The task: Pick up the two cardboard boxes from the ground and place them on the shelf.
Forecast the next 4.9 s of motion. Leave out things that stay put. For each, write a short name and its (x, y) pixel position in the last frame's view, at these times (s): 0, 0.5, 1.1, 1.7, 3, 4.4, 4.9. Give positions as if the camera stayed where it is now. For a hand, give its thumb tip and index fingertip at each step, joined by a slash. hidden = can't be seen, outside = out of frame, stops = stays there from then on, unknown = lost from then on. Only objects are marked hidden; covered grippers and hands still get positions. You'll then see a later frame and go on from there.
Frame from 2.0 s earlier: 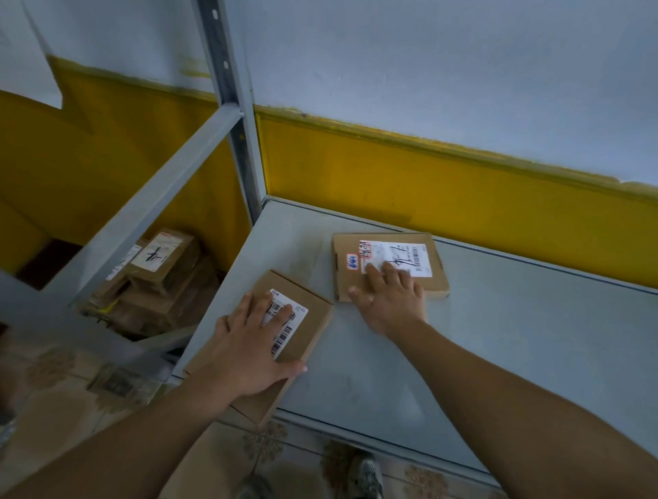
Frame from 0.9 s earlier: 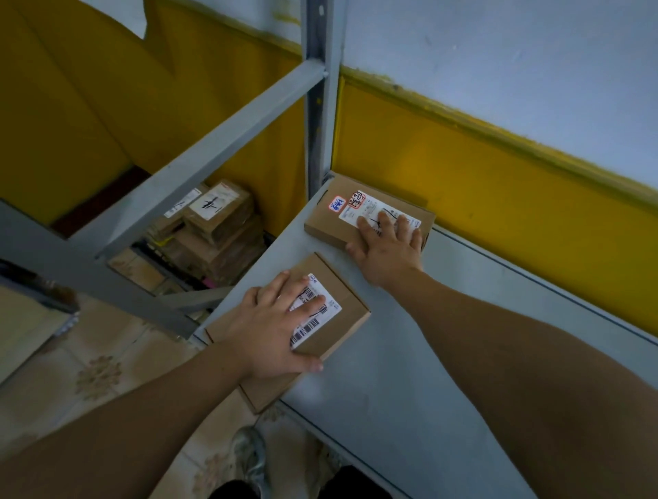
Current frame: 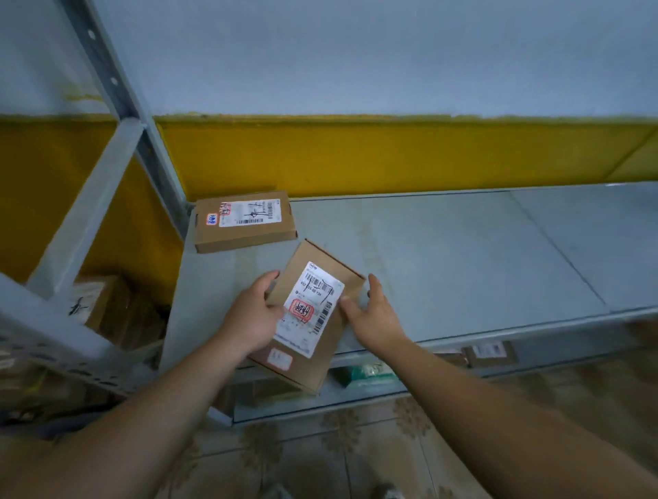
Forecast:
flat cardboard box with red-stamped label: (306, 314) (645, 392) outside outside (560, 343) stops
left hand: (282, 303)/(280, 268) (603, 362)/(600, 316) outside outside (576, 363)/(554, 337) outside/(652, 344) outside
right hand: (339, 293)/(370, 271) outside outside outside (572, 347)/(571, 334) outside outside

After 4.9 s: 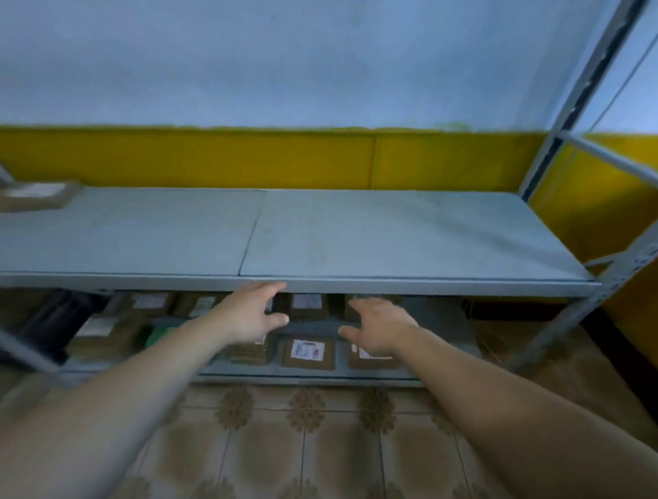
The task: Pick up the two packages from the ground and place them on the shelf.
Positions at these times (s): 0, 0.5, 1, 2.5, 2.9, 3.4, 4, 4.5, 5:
left hand: (290, 314)/(286, 276) outside outside outside outside outside outside outside outside
right hand: (339, 326)/(351, 298) outside outside outside outside outside outside outside outside

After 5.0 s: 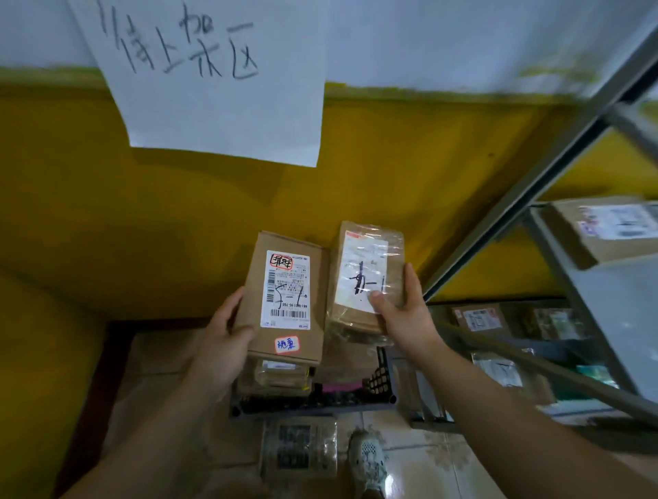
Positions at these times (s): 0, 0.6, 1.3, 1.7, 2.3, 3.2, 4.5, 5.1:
flat cardboard box marked 5-1: (285, 298) (274, 317) hidden hidden hidden outside outside outside
thick tape-wrapped cardboard box: (367, 280) (525, 352) hidden hidden hidden outside outside outside
left hand: (254, 325)/(242, 285) (184, 441)/(112, 332) unknown
right hand: (368, 292)/(402, 260) (517, 419)/(652, 301) unknown

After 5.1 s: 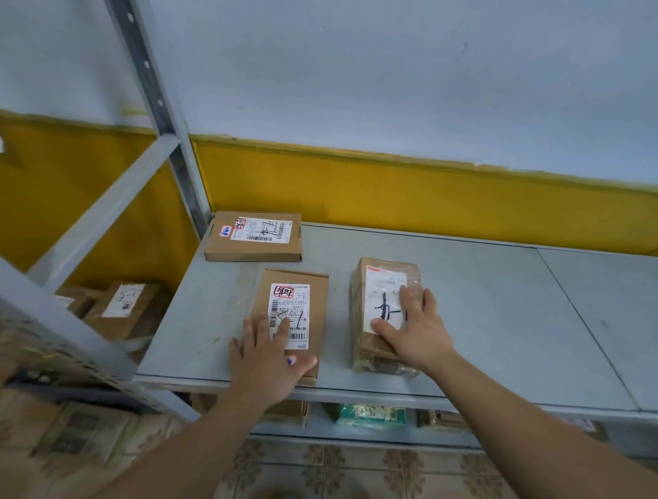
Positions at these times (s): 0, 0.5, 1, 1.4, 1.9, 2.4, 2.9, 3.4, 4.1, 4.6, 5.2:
flat cardboard box marked 5-1: (288, 323) (286, 320) (283, 319) (280, 318) (292, 316) (282, 317) (284, 311) (283, 308) (405, 313) (644, 352) outside
thick tape-wrapped cardboard box: (387, 313) (387, 312) (386, 311) (386, 311) (402, 311) (399, 270) (359, 234) (347, 219) (354, 228) stops
left hand: (315, 351)/(285, 311) (300, 352)/(273, 304) (308, 351)/(266, 304) (290, 355)/(261, 301) (311, 353)/(276, 299) (303, 349)/(265, 304) (303, 332)/(262, 299) (306, 336)/(262, 301) (420, 349)/(391, 296) (654, 390)/(612, 325) outside/(635, 307)
right hand: (373, 319)/(403, 284) (376, 318)/(405, 286) (375, 313)/(405, 283) (376, 314)/(405, 285) (393, 311)/(424, 287) (384, 290)/(391, 261) (344, 246)/(348, 225) (327, 234)/(336, 210) (440, 315)/(457, 307) outside outside

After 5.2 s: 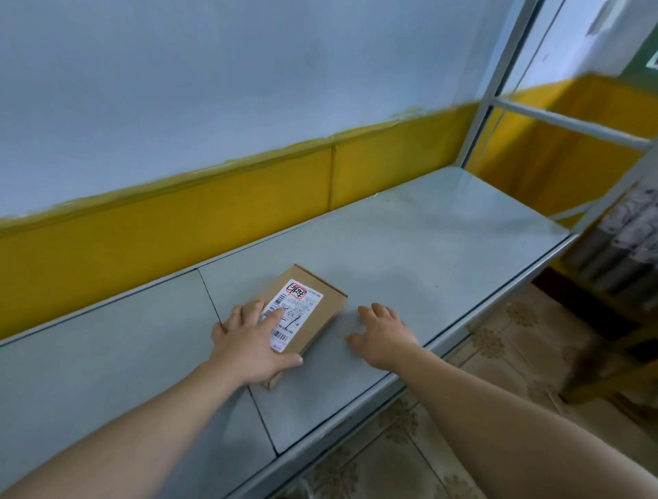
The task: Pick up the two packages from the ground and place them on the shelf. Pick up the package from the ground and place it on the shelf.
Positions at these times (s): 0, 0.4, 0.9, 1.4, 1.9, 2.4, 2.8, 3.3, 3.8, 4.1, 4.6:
flat cardboard box marked 5-1: (287, 321) (276, 277) (271, 263) stops
left hand: (303, 356)/(280, 302) (282, 304)/(275, 280) (283, 281)/(266, 256) (283, 285)/(260, 257) (277, 363)/(238, 333) outside unknown
right hand: (348, 329)/(361, 305) (344, 296)/(350, 268) (344, 294)/(349, 267) (344, 293)/(350, 266) (355, 297)/(354, 276) (110, 495)/(116, 411) unknown

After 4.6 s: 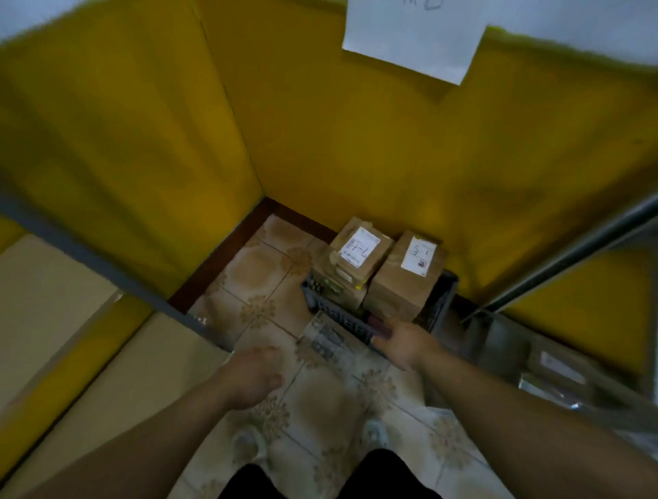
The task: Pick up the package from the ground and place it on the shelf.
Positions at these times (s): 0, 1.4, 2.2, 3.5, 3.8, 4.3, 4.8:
taped cardboard package with black print: (337, 348) (330, 348) (326, 330) hidden hidden hidden hidden
left hand: (285, 372)/(278, 343) (310, 344)/(305, 330) (272, 319)/(273, 263) unknown
right hand: (368, 332)/(380, 323) (344, 355)/(363, 356) (364, 354)/(390, 353) unknown

